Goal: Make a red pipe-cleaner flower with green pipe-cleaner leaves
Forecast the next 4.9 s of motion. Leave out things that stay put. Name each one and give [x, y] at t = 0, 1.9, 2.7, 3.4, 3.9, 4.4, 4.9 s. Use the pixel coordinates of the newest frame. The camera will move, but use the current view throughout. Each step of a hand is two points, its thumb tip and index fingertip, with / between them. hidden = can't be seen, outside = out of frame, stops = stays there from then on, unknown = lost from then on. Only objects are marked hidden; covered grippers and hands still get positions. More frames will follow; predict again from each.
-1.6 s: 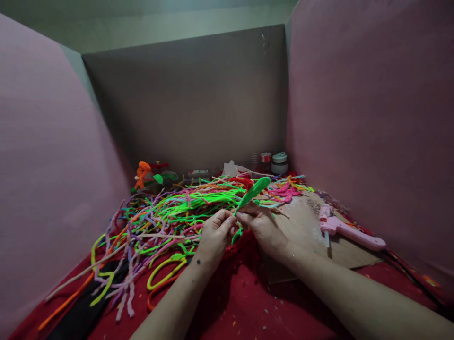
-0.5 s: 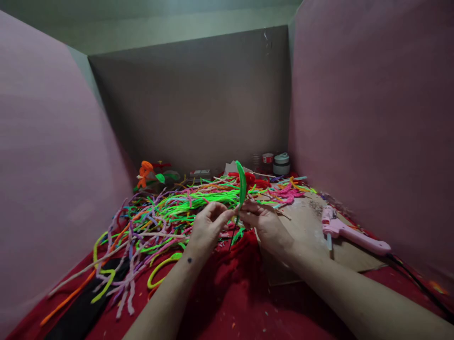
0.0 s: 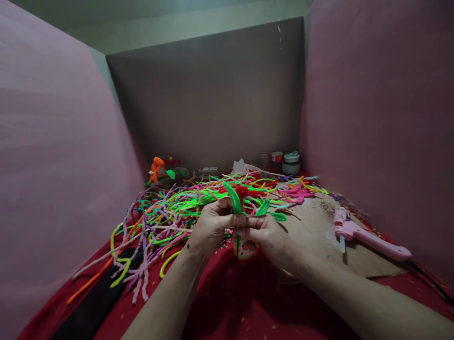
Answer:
red pipe-cleaner flower with green leaf: [238, 206] [262, 187] [257, 194] [254, 193] [253, 191] [254, 191] [258, 194]
tape roll with white perforated core: [245, 249] [259, 215] hidden hidden hidden hidden hidden
left hand: [246, 219]/[242, 210] [242, 213]/[239, 204] [243, 213]/[245, 218] [246, 210]/[244, 217] [246, 211]/[247, 218] [247, 213]/[247, 219] [254, 220]/[250, 219]
right hand: [236, 232]/[231, 233] [254, 200]/[256, 205] [249, 208]/[244, 214] [249, 212]/[244, 211] [250, 209]/[248, 209] [248, 209]/[244, 207] [251, 208]/[248, 214]

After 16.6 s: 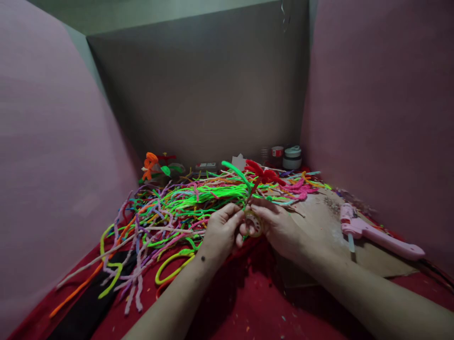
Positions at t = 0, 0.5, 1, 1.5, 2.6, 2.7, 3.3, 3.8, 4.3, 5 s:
red pipe-cleaner flower with green leaf: [252, 190] [254, 190] [243, 187] [251, 200] [255, 201] [255, 200] [255, 200] [256, 199] [253, 203] [251, 202]
scissors with yellow and orange handles: [183, 263] [183, 263] [183, 263] [183, 263] [188, 278] [186, 281] [227, 262] [233, 254] [208, 263] [178, 254]
tape roll with white perforated core: hidden hidden [257, 225] [264, 232] [265, 232] [264, 231] [265, 231] [265, 231] [265, 231] [263, 239]
left hand: [248, 212]/[247, 222] [246, 216]/[247, 221] [241, 210]/[239, 213] [244, 217]/[244, 222] [164, 300]/[184, 261] [172, 307]/[189, 262] [236, 294]/[235, 279] [247, 275]/[239, 266] [207, 275]/[215, 270] [245, 224]/[251, 221]

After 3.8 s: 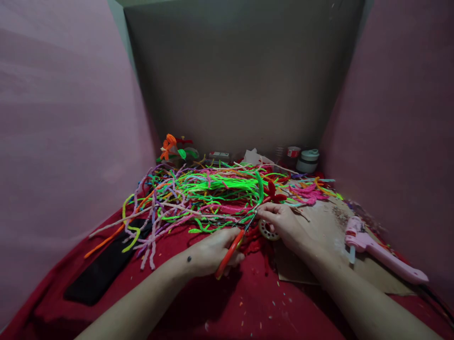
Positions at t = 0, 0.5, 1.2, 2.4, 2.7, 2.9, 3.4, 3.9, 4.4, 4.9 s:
red pipe-cleaner flower with green leaf: [265, 195] [262, 199] [261, 198] [258, 204] [261, 204] [261, 204] [260, 201] [260, 185] [263, 186] [269, 184]
scissors with yellow and orange handles: [238, 241] [215, 243] [188, 230] stops
tape roll with white perforated core: [270, 227] [270, 226] [267, 233] [281, 210] [297, 234] [298, 235] [301, 239] stops
left hand: [248, 261]/[241, 252] [212, 254]/[219, 250] [252, 217]/[258, 215] [249, 213]/[244, 213] [243, 211]/[244, 213] [242, 217]/[243, 220] [239, 215]/[240, 222] [239, 205]/[242, 207] [252, 211]/[255, 215] [255, 217]/[257, 223]
right hand: [260, 214]/[259, 218] [260, 213]/[258, 215] [262, 221]/[252, 218] [290, 211]/[286, 189] [293, 236]/[282, 231] [288, 239]/[281, 239] [262, 222]/[249, 220] [253, 212]/[247, 207] [255, 205]/[255, 203] [257, 202]/[256, 204]

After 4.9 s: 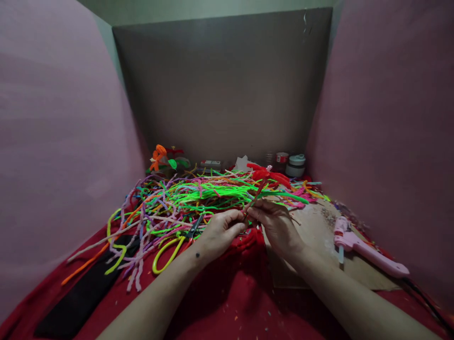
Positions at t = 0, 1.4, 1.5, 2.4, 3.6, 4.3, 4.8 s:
red pipe-cleaner flower with green leaf: [259, 191] [239, 207] [239, 207] [291, 165] [290, 170] [280, 175] [280, 175]
left hand: [247, 224]/[250, 230] [243, 224]/[236, 215] [242, 224]/[236, 213] [242, 222]/[242, 221] [241, 221]/[243, 225] [212, 203]/[212, 203] [191, 241]/[193, 232]
right hand: [248, 210]/[247, 212] [233, 236]/[235, 238] [233, 235]/[235, 239] [299, 180]/[297, 180] [300, 172]/[297, 170] [259, 186]/[260, 203] [221, 247]/[229, 255]

